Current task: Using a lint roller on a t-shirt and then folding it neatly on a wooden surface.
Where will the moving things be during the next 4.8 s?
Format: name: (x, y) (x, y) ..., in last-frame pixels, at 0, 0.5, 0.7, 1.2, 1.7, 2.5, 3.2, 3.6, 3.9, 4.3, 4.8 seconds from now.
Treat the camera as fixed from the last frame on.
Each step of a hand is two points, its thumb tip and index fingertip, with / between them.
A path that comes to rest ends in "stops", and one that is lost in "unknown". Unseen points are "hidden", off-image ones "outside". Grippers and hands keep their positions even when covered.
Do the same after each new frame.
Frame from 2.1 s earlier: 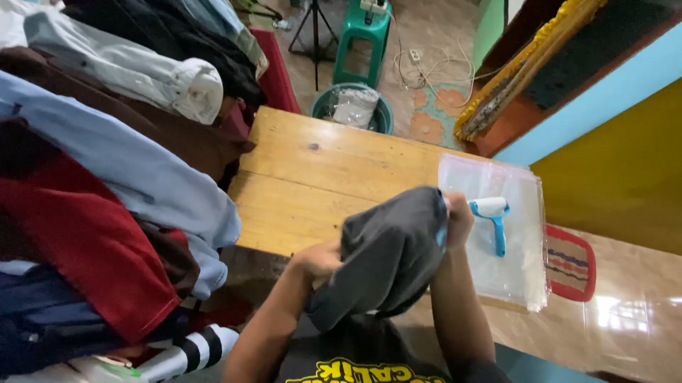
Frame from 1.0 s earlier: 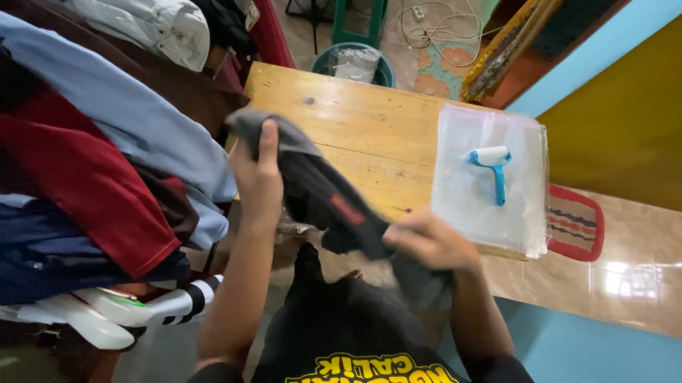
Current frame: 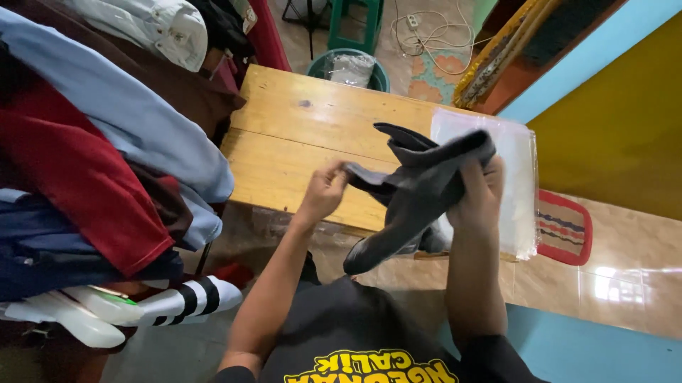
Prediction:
dark gray t-shirt with patterned pocket: (421, 189) (266, 201) (337, 238) (330, 233) (321, 231) (330, 163) (318, 159) (320, 157) (319, 156) (316, 149) (306, 155)
left hand: (346, 176)/(359, 174) (376, 211)/(373, 209) (350, 190)/(347, 191) (264, 180)/(269, 220) (240, 190)/(245, 184) (268, 79)/(257, 79) (253, 108)/(239, 97) (269, 105)/(263, 89) (266, 95)/(258, 81) (300, 111)/(295, 92) (326, 135)/(320, 114)
right hand: (467, 150)/(454, 169) (381, 267)/(387, 191) (365, 250)/(368, 251) (386, 256)/(388, 245) (421, 244)/(414, 248) (421, 120)/(427, 117) (360, 130)/(393, 125) (371, 126)/(398, 121) (377, 134)/(408, 133) (375, 161)/(394, 149) (385, 175)/(398, 159)

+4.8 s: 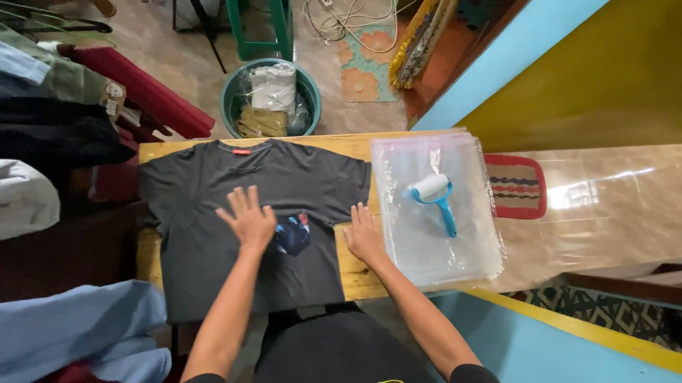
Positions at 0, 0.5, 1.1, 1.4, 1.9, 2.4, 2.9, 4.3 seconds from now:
dark gray t-shirt with patterned pocket: (254, 229) (250, 234) (256, 243) stops
blue lint roller: (437, 199) (437, 199) (437, 199) (437, 199) (447, 204) (259, 216) (269, 231) (288, 206)
left hand: (267, 210)/(251, 188) (291, 164)/(277, 150) (358, 217)/(348, 192) (359, 207)/(343, 187) (266, 262)/(273, 274) (284, 233)/(282, 237) (279, 238)/(288, 241) (291, 222)/(293, 220)
right hand: (346, 231)/(354, 207) (351, 256)/(356, 229) (409, 235)/(412, 223) (452, 233)/(470, 220) (457, 227)/(466, 224) (288, 260)/(286, 243) (305, 264)/(320, 231) (309, 242)/(309, 214)

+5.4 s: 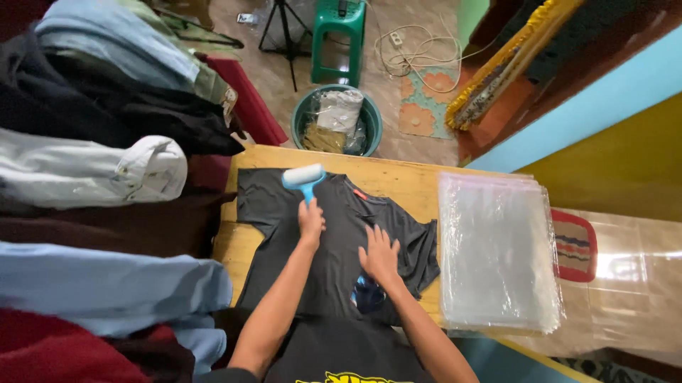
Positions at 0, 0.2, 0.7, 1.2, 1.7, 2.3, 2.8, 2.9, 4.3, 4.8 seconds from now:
dark gray t-shirt with patterned pocket: (328, 253) (328, 253) (328, 253) (328, 253) (328, 253) (328, 253) (328, 253) (328, 253) (327, 220) (323, 191)
blue lint roller: (306, 185) (273, 216) (250, 171) (277, 229) (282, 194) (272, 198) (243, 167) (248, 164) (279, 176) (272, 128)
left hand: (313, 199)/(313, 201) (285, 224)/(280, 228) (259, 180)/(262, 186) (278, 243)/(272, 244) (280, 213)/(277, 216) (279, 209)/(279, 220) (255, 167)/(250, 177) (258, 163)/(254, 173) (291, 189)/(281, 194) (277, 138)/(282, 149)
right hand: (360, 250)/(369, 227) (343, 255)/(358, 220) (345, 260)/(358, 225) (284, 202)/(275, 173) (275, 179)/(269, 154) (295, 199)/(307, 169) (349, 243)/(364, 218) (353, 243)/(367, 219) (374, 207)/(378, 186) (365, 152)/(386, 132)

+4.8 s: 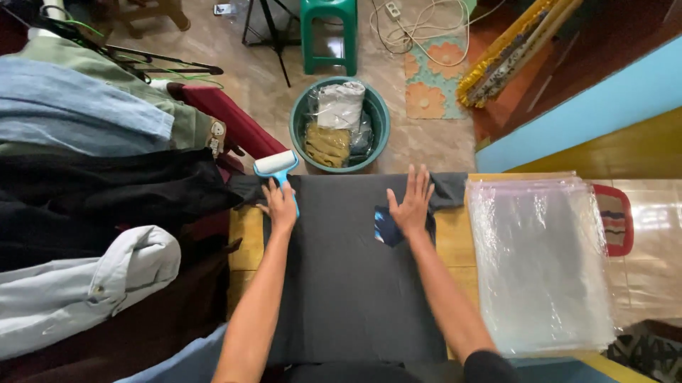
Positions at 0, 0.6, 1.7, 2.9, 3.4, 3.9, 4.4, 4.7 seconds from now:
dark gray t-shirt with patterned pocket: (352, 250) (349, 262) (349, 266) (354, 273) stops
blue lint roller: (279, 173) (294, 238) (287, 285) (379, 321) (331, 345) (280, 381) (399, 330) (398, 342)
left hand: (287, 187)/(295, 195) (308, 254)/(304, 253) (296, 304)/(299, 297) (375, 340)/(370, 336) (329, 369)/(327, 366) outside (394, 351)/(394, 348) (392, 355)/(394, 359)
right hand: (389, 193)/(411, 169) (401, 261)/(416, 242) (409, 298)/(428, 279) (425, 343)/(444, 324) (432, 348)/(444, 328) (432, 358)/(448, 337) (428, 355)/(429, 328) (420, 345)/(424, 319)

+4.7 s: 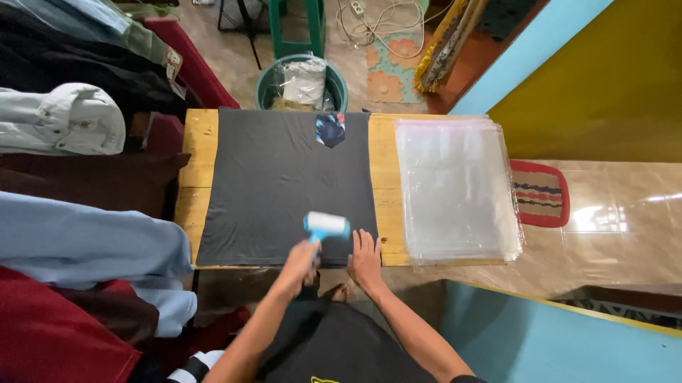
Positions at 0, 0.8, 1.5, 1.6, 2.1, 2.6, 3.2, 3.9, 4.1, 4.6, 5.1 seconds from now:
blue lint roller: (322, 233) (319, 145) (351, 142) (355, 127) (287, 129) (246, 79) (214, 121) (263, 207) (195, 226) (271, 235) (290, 237)
left hand: (314, 242)/(318, 250) (332, 176)/(328, 181) (356, 168)/(353, 174) (359, 154)/(354, 161) (289, 161)/(283, 161) (259, 109)/(246, 100) (213, 147)/(211, 143) (257, 226)/(254, 222) (193, 244)/(190, 246) (266, 243)/(260, 243) (284, 249)/(276, 250)
right hand: (352, 255)/(354, 230) (340, 224)/(348, 200) (338, 225)/(350, 204) (341, 227)/(352, 205) (345, 228)/(358, 204) (346, 231)/(359, 207) (348, 235)/(362, 213) (350, 234)/(365, 213) (348, 238)/(364, 214) (353, 246)/(369, 224) (352, 247)/(367, 225)

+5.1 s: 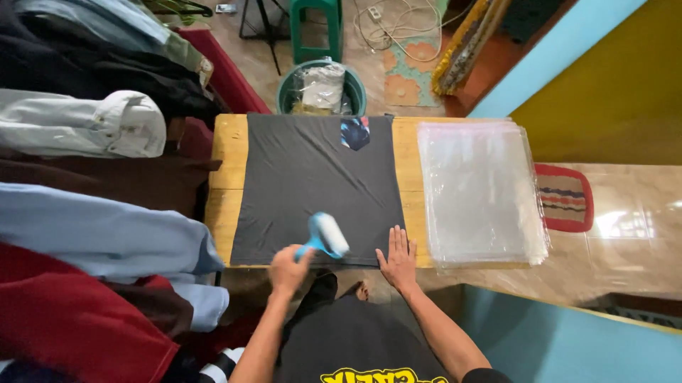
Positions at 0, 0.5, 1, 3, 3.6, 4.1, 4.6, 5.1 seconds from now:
dark gray t-shirt with patterned pocket: (318, 186) (318, 186) (318, 186) (337, 173) outside (318, 82) (322, 173) (324, 185)
blue lint roller: (322, 239) (276, 173) (450, 160) (467, 183) stops
left hand: (312, 251)/(303, 252) (278, 207)/(276, 207) (320, 201)/(308, 179) (329, 255)/(327, 252) outside (222, 79)/(232, 68) (246, 238)/(254, 230) (247, 272)/(249, 269)
right hand: (377, 250)/(392, 228) (352, 221)/(365, 207) (448, 187)/(456, 197) (327, 161)/(318, 157) outside (432, 94)/(425, 83) (407, 232)/(397, 227) (397, 268)/(398, 266)

